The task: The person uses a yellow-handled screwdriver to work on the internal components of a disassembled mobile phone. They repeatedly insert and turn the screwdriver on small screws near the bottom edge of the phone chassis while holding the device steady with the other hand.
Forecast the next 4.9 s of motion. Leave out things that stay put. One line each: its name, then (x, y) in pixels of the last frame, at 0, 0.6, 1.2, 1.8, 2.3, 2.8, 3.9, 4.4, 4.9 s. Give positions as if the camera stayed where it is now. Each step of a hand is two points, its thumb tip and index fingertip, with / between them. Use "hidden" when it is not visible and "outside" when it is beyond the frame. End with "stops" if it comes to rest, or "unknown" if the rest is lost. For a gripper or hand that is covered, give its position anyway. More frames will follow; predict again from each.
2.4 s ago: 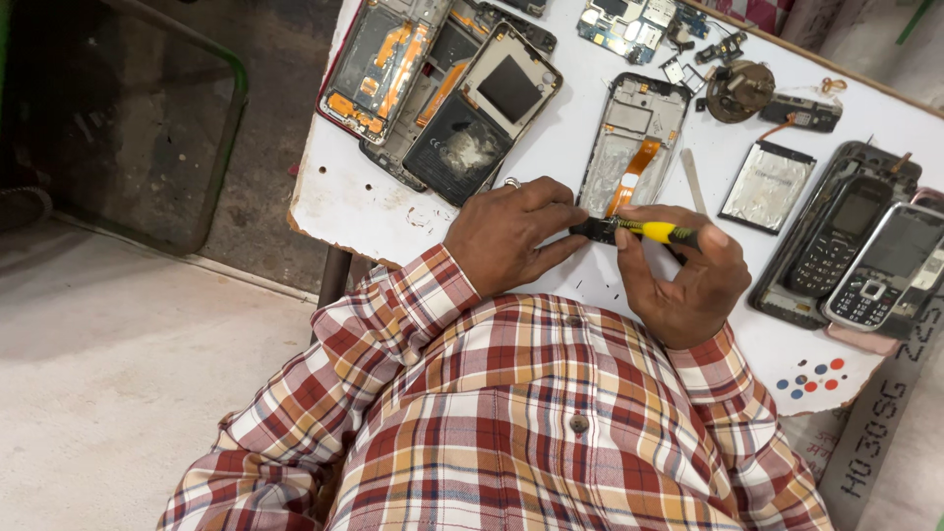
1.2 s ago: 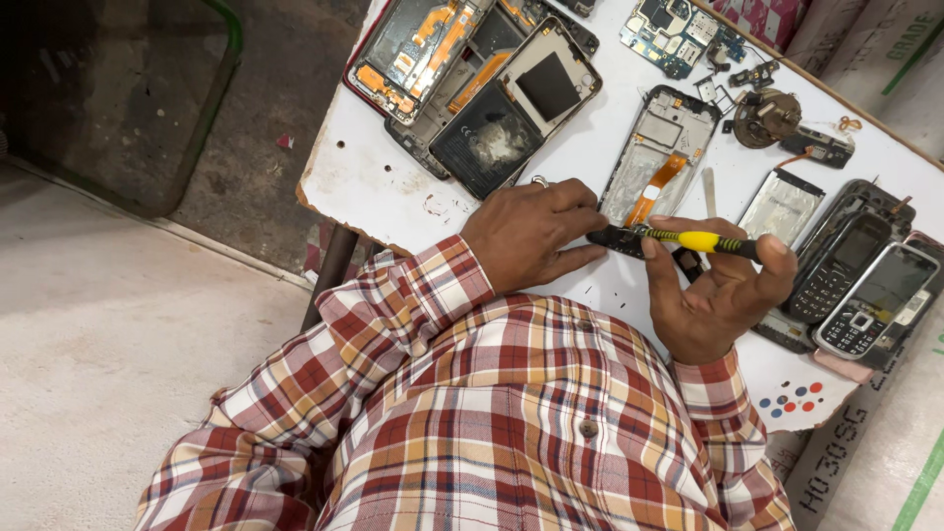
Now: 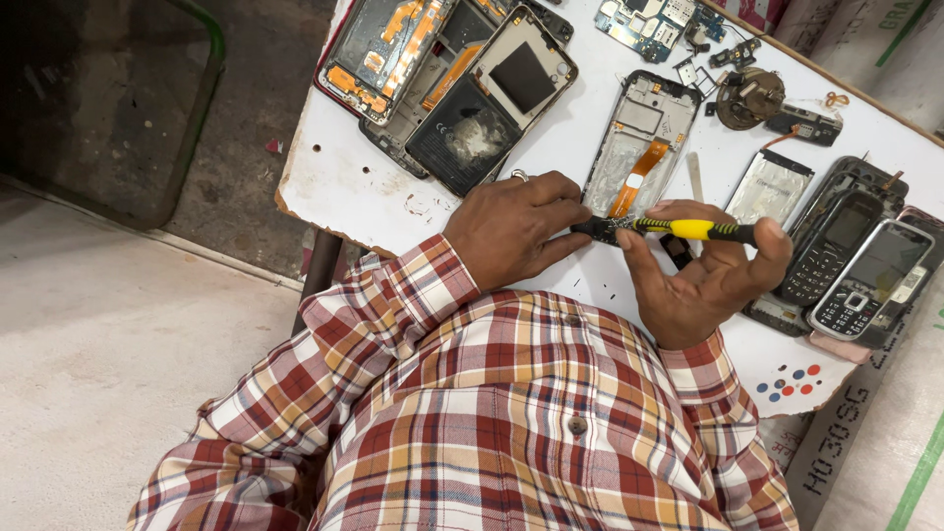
yellow-handled screwdriver: (690, 229) (697, 219) (741, 220) (712, 217) (717, 220) (713, 219) (689, 218) (680, 225) (683, 227)
right hand: (626, 231)/(755, 221) (645, 225)/(769, 204) (680, 232)/(824, 217) (660, 225)/(788, 207) (664, 224)/(797, 212) (660, 225)/(788, 209) (647, 232)/(747, 197) (637, 229)/(739, 208) (637, 226)/(750, 210)

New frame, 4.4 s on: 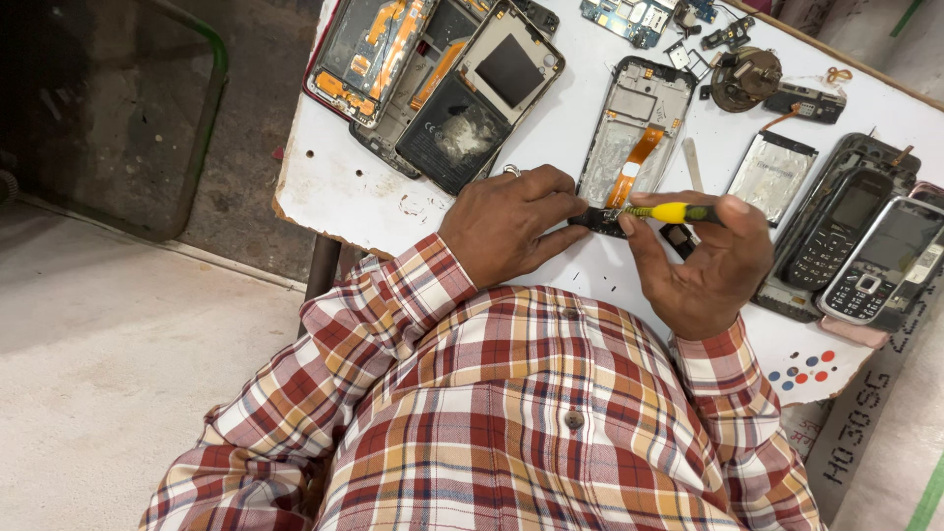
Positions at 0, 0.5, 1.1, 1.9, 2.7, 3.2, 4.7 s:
yellow-handled screwdriver: (670, 212) (672, 215) (676, 212) (668, 213) (669, 204) (666, 214) (701, 198)
right hand: (628, 219)/(725, 192) (629, 216)/(737, 193) (632, 226)/(737, 197) (621, 217)/(724, 190) (626, 221)/(722, 179) (610, 225)/(721, 194) (645, 216)/(776, 180)

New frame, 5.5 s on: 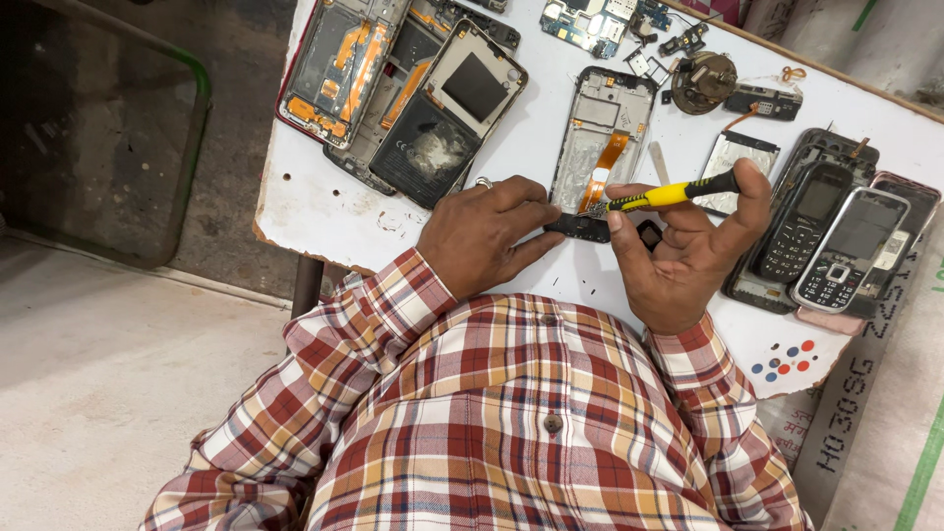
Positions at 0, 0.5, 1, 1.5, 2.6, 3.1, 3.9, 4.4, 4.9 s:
yellow-handled screwdriver: (667, 195) (666, 195) (665, 197) (666, 199) (634, 217) (626, 215) (628, 212) (637, 214) (639, 219)
right hand: (619, 216)/(732, 174) (618, 215)/(732, 173) (619, 217)/(737, 175) (619, 218)/(737, 182) (593, 226)/(687, 191) (595, 225)/(668, 183) (591, 223)/(679, 192) (597, 233)/(684, 186) (601, 230)/(691, 197)

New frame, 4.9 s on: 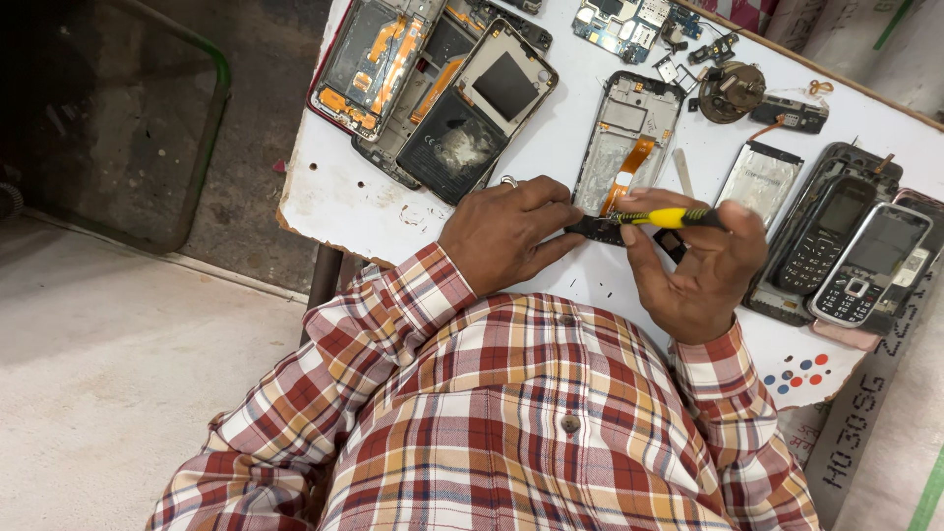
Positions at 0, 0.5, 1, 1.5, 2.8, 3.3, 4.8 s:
yellow-handled screwdriver: (667, 218) (669, 221) (707, 210) (695, 208) (654, 224) (661, 221) (683, 220)
right hand: (624, 229)/(725, 196) (623, 234)/(726, 201) (658, 219)/(784, 198) (650, 216)/(770, 192) (610, 226)/(699, 204) (619, 226)/(711, 205) (637, 230)/(752, 204)

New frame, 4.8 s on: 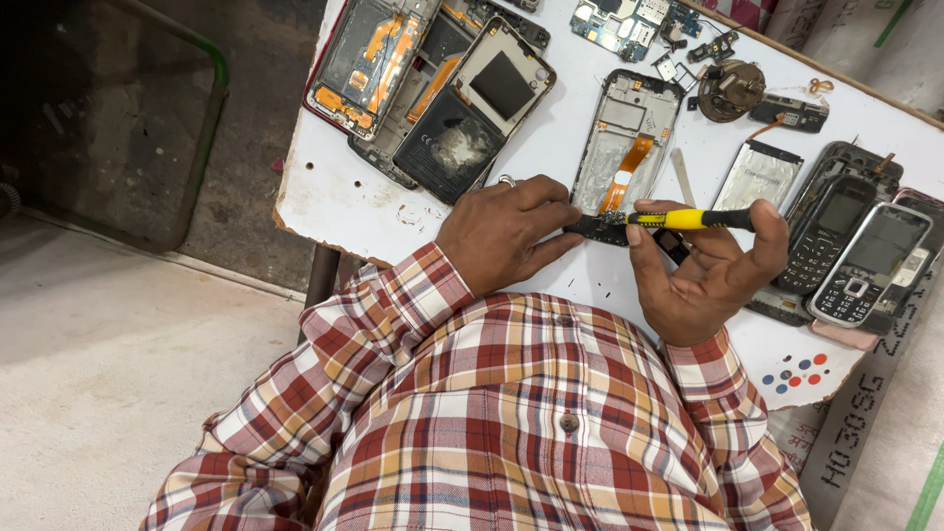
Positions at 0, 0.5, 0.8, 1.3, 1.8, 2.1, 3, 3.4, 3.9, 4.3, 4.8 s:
yellow-handled screwdriver: (683, 220) (657, 225) (655, 220) (659, 221) (657, 219) (661, 219) (772, 238) (799, 259) (715, 227) (685, 287) (684, 291)
phone chassis with orange ribbon cable: (627, 155) (628, 155) (625, 154) (628, 155) (624, 155) (623, 155) (626, 163) (624, 156) (682, 174) (680, 170) (664, 178)
left hand: (577, 244)/(570, 220) (577, 243)/(571, 219) (576, 243)/(570, 219) (575, 243)/(570, 219) (575, 243)/(569, 219) (576, 245)/(569, 220) (581, 251)/(577, 226) (590, 253)/(583, 221) (629, 285)/(635, 242) (620, 261)/(614, 171) (605, 251)/(611, 195)
right hand: (637, 230)/(753, 205) (613, 236)/(703, 211) (621, 231)/(705, 200) (622, 230)/(714, 202) (614, 233)/(710, 201) (617, 225)/(723, 201) (703, 242)/(868, 245) (732, 261)/(893, 269) (697, 268)/(671, 266) (688, 263)/(662, 267) (691, 266)/(654, 257)

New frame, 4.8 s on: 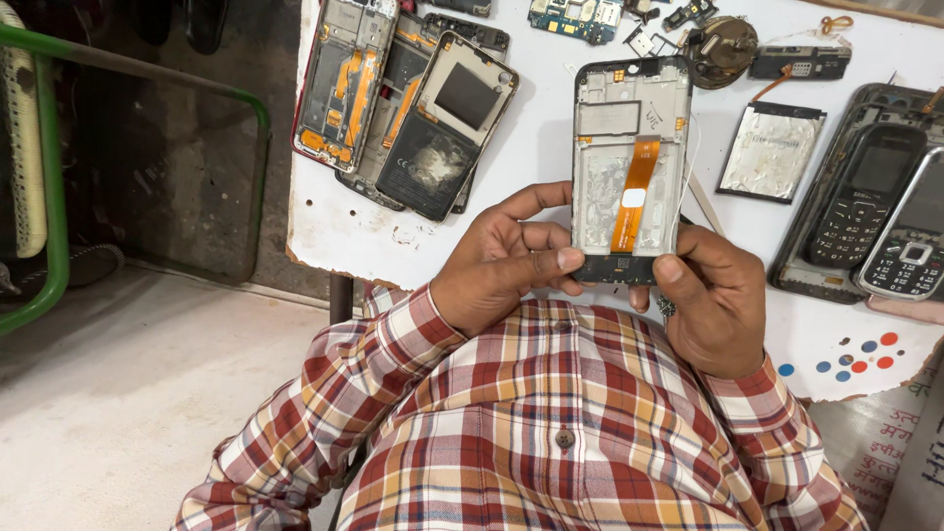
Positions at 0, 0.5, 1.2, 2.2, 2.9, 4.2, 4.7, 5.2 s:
yellow-handled screwdriver: (668, 288) (676, 223) (669, 214) (764, 188) (648, 189) (567, 241) (569, 257) (572, 255)
phone chassis with orange ribbon cable: (630, 170) (630, 175) (617, 166) (592, 168) (586, 178) (589, 176) (593, 172) (598, 168)
left hand: (571, 255)/(586, 194) (573, 247)/(582, 183) (576, 257)/(576, 177) (561, 263)/(555, 212) (546, 268)/(543, 233) stops
right hand: (669, 260)/(636, 253) (651, 261)/(638, 266) (638, 255)/(631, 258) (719, 224)/(844, 206) (609, 221)/(716, 162) (560, 244)/(548, 223) (547, 248)/(571, 252) (542, 251)/(573, 261)

